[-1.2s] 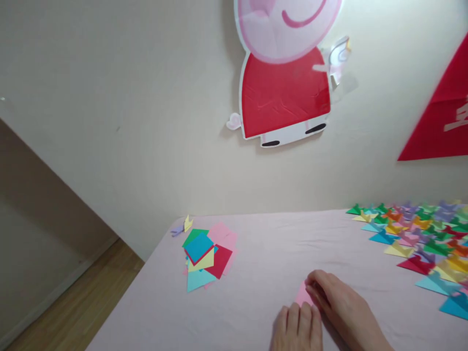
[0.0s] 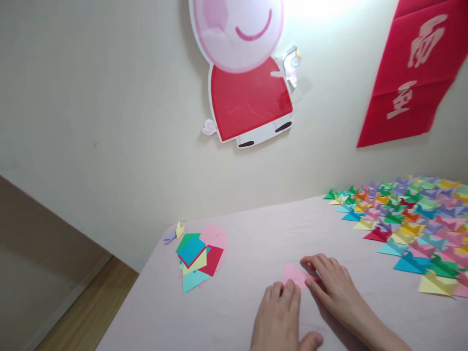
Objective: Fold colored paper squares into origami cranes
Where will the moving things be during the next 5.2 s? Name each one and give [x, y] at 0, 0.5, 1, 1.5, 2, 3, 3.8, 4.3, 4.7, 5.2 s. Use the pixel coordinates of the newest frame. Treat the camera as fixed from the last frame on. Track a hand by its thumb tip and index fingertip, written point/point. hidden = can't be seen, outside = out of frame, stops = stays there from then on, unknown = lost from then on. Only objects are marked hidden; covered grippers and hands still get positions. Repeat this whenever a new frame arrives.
pink paper square: [295, 277] [289, 277] [280, 278] [274, 282] [268, 297] [290, 288] [290, 286] [288, 286] [292, 285] [281, 287]
left hand: [324, 339]/[300, 289] [298, 339]/[278, 293] [292, 342]/[271, 293] outside/[269, 294] [267, 326]/[248, 268] [303, 334]/[283, 289] [319, 345]/[296, 295] [319, 340]/[298, 295] [318, 341]/[291, 298] [300, 349]/[273, 305]
right hand: [308, 276]/[301, 268] [319, 274]/[309, 271] [296, 282]/[287, 272] [280, 273]/[275, 274] [285, 294]/[272, 287] [297, 284]/[305, 296] [295, 279]/[293, 284] [298, 281]/[294, 286] [301, 284]/[294, 272] [315, 275]/[306, 272]

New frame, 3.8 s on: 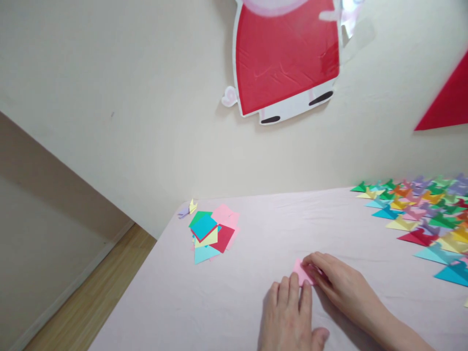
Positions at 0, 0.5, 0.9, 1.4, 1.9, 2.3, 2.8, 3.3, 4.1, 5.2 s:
pink paper square: [302, 274] [300, 273] [305, 274] [293, 274] [291, 272] [307, 286] [294, 273] [295, 274] [296, 274] [300, 273]
left hand: [327, 332]/[306, 283] [328, 329]/[310, 284] [328, 329]/[301, 285] [308, 333]/[282, 289] [295, 313]/[282, 262] [314, 332]/[296, 274] [318, 330]/[302, 278] [323, 341]/[301, 279] [317, 326]/[300, 280] [289, 286]/[279, 280]
right hand: [309, 268]/[305, 273] [311, 271]/[307, 275] [315, 274]/[307, 261] [332, 268]/[321, 263] [306, 275]/[298, 277] [317, 298]/[313, 295] [305, 264]/[308, 274] [305, 264]/[303, 269] [305, 264]/[300, 266] [318, 275]/[305, 255]

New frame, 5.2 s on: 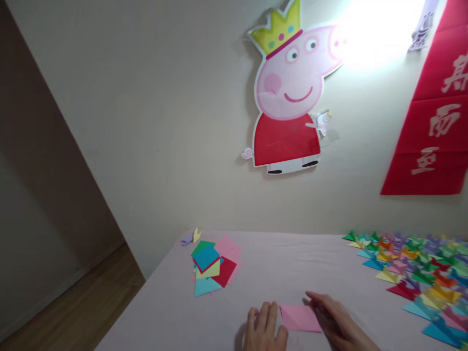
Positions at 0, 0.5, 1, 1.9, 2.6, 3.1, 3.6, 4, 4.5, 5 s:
pink paper square: [301, 318] [314, 309] [305, 308] [295, 300] [295, 301] [297, 300] [300, 305] [304, 305] [305, 305] [306, 276]
left hand: [290, 334]/[280, 326] [305, 297]/[310, 289] [302, 324]/[301, 321] outside/[302, 309] outside/[303, 308] outside/[304, 310] outside/[288, 315] [307, 323]/[296, 292] [303, 320]/[302, 299] [311, 292]/[301, 284]
right hand: [318, 320]/[305, 297] [327, 317]/[308, 307] [322, 330]/[305, 318] [303, 291]/[309, 303] [304, 293]/[307, 303] [305, 301]/[297, 288] [319, 308]/[301, 286] [311, 312]/[300, 287] [324, 308]/[307, 286] [311, 269]/[313, 279]

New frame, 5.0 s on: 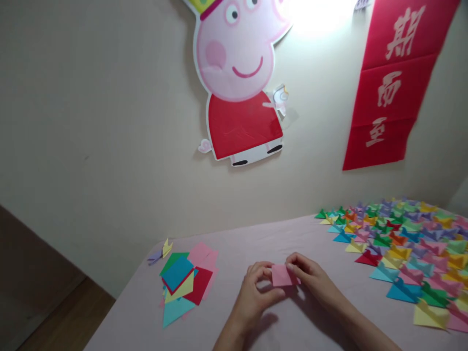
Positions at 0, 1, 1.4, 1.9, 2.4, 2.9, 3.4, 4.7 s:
pink paper square: [282, 276] [272, 266] [275, 269] [277, 271] [276, 271] [276, 265] [274, 273] [278, 287]
left hand: [287, 295]/[278, 286] [272, 273]/[260, 252] [270, 272]/[273, 272] [271, 273]/[270, 269] [278, 280]/[265, 255] [276, 274]/[276, 274] [273, 273]/[264, 256] [276, 278]/[268, 254]
right hand: [286, 268]/[290, 276] [283, 272]/[279, 268] [283, 270]/[282, 272] [284, 268]/[278, 265] [282, 273]/[279, 268] [283, 271]/[281, 272] [284, 271]/[280, 268] [284, 273]/[282, 279]

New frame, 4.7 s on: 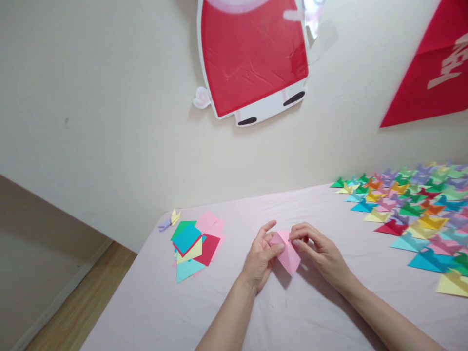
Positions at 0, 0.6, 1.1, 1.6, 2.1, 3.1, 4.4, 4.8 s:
pink paper square: [287, 253] [290, 247] [289, 247] [288, 246] [288, 246] [291, 237] [290, 249] [287, 250]
left hand: [285, 245]/[276, 222] [289, 243]/[286, 239] [284, 241]/[285, 244] [282, 241]/[284, 244] [281, 240]/[281, 241] [278, 241]/[284, 243] stops
right hand: [294, 239]/[292, 245] [292, 241]/[291, 245] [291, 240]/[289, 236] [290, 240]/[290, 244] [291, 240]/[294, 243] [293, 242]/[291, 234] [291, 240]/[293, 249] [288, 243]/[289, 244]

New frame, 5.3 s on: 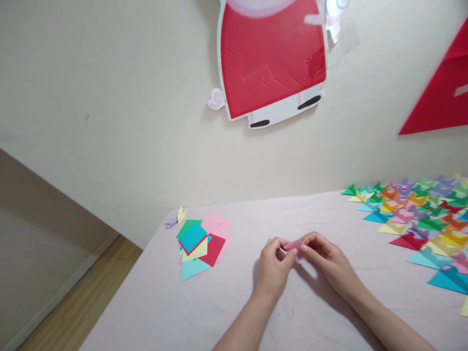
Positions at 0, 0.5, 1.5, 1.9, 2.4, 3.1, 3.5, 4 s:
pink paper square: [293, 247] [299, 250] [294, 273] [293, 273] stops
left hand: [294, 250]/[295, 252] [299, 253]/[300, 263] [306, 323]/[296, 282] [300, 319]/[294, 283] [297, 324]/[293, 292] [301, 328]/[297, 288] [300, 325]/[297, 287] [301, 323]/[298, 285]
right hand: [300, 244]/[298, 249] [304, 240]/[305, 250] [302, 261]/[298, 266] [303, 275]/[298, 280] [296, 271]/[299, 280] [292, 271]/[299, 280] [295, 270]/[298, 276] [301, 277]/[289, 268]

